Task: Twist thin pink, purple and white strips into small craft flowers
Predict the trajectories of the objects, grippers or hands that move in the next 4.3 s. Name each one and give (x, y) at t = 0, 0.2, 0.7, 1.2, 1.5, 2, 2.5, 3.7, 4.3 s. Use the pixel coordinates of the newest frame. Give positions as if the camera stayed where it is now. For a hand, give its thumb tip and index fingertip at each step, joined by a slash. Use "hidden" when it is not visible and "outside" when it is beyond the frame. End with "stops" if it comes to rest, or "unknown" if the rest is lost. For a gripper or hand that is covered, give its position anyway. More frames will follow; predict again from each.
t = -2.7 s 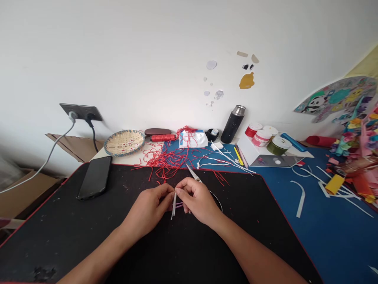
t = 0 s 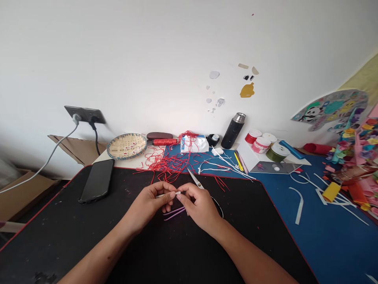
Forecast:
right hand: (178, 195)/(176, 195) (178, 195)/(176, 195) (179, 193)/(176, 195) (179, 193)/(176, 195) (181, 188)/(178, 193) (180, 189)/(180, 197) (178, 190)/(178, 200) (178, 193)/(181, 203) (180, 191)/(183, 201)

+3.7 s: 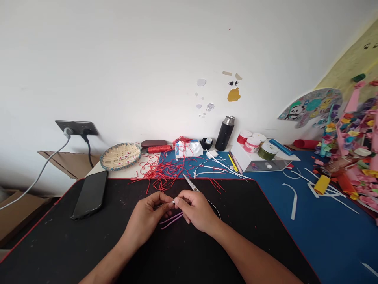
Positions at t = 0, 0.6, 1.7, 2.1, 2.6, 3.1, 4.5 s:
thin white folded strip: (171, 203) (171, 202) (170, 203) (164, 213) (165, 219) stops
left hand: (176, 203)/(174, 206) (173, 202)/(175, 205) (172, 197)/(171, 207) (174, 203)/(172, 218) (174, 208)/(175, 217) (173, 208)/(173, 218) (175, 209)/(170, 217)

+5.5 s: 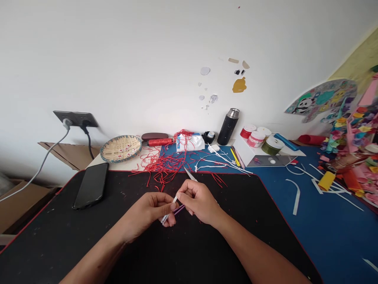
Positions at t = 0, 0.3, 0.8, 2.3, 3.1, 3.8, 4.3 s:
thin white folded strip: (169, 209) (171, 205) (176, 197) (171, 205) (173, 205) (175, 200) (175, 201)
left hand: (182, 204)/(177, 213) (180, 201)/(175, 216) (178, 199)/(176, 213) (177, 198)/(176, 211) (179, 202)/(175, 213) (181, 205)/(173, 219) (178, 204)/(179, 215)
right hand: (177, 194)/(180, 199) (178, 193)/(182, 197) (181, 187)/(185, 191) stops

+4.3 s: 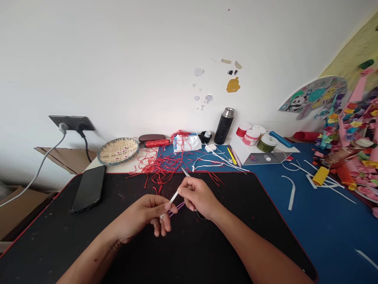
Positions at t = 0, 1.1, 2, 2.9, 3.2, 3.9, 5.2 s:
thin white folded strip: (171, 201) (164, 209) (165, 215) (165, 212) (165, 208) (165, 196) (165, 194)
left hand: (174, 204)/(176, 214) (172, 198)/(174, 211) (175, 200)/(176, 213) (174, 196)/(172, 209) (171, 196)/(172, 202) (165, 189)/(169, 190) (165, 185)/(166, 192)
right hand: (176, 190)/(181, 193) (174, 187)/(172, 193) (172, 193)/(175, 198) (172, 192)/(172, 195) (172, 189)/(171, 194) (165, 199)/(168, 207) (167, 197)/(170, 205)

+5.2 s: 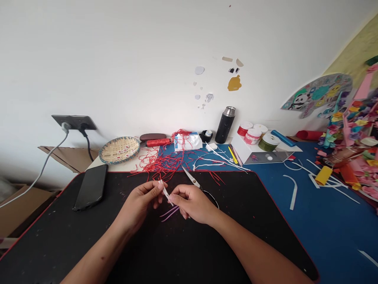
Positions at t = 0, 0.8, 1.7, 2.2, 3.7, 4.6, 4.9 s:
thin white folded strip: (166, 192) (163, 191) (164, 193) (166, 195) (169, 199) (169, 201) (169, 202)
left hand: (166, 184)/(167, 191) (164, 183)/(166, 185) (165, 184)/(168, 188) (168, 186)/(169, 191) (170, 190)/(169, 196) stops
right hand: (168, 196)/(171, 203) (170, 192)/(173, 196) (170, 198)/(169, 197) (170, 199)/(168, 196) (167, 195)/(172, 199) stops

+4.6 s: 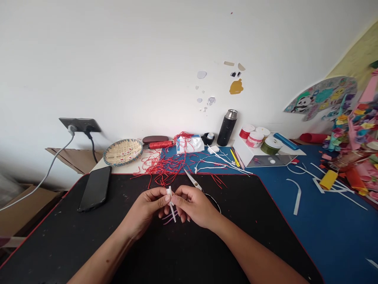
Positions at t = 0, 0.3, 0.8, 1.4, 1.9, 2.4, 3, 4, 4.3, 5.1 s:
right hand: (170, 197)/(174, 204) (170, 196)/(174, 205) (168, 198)/(171, 208) (169, 197)/(172, 209) (171, 196)/(171, 210) (170, 198)/(172, 210) (170, 198)/(171, 212) (168, 199)/(166, 213) (169, 195)/(166, 210) (170, 195)/(171, 210)

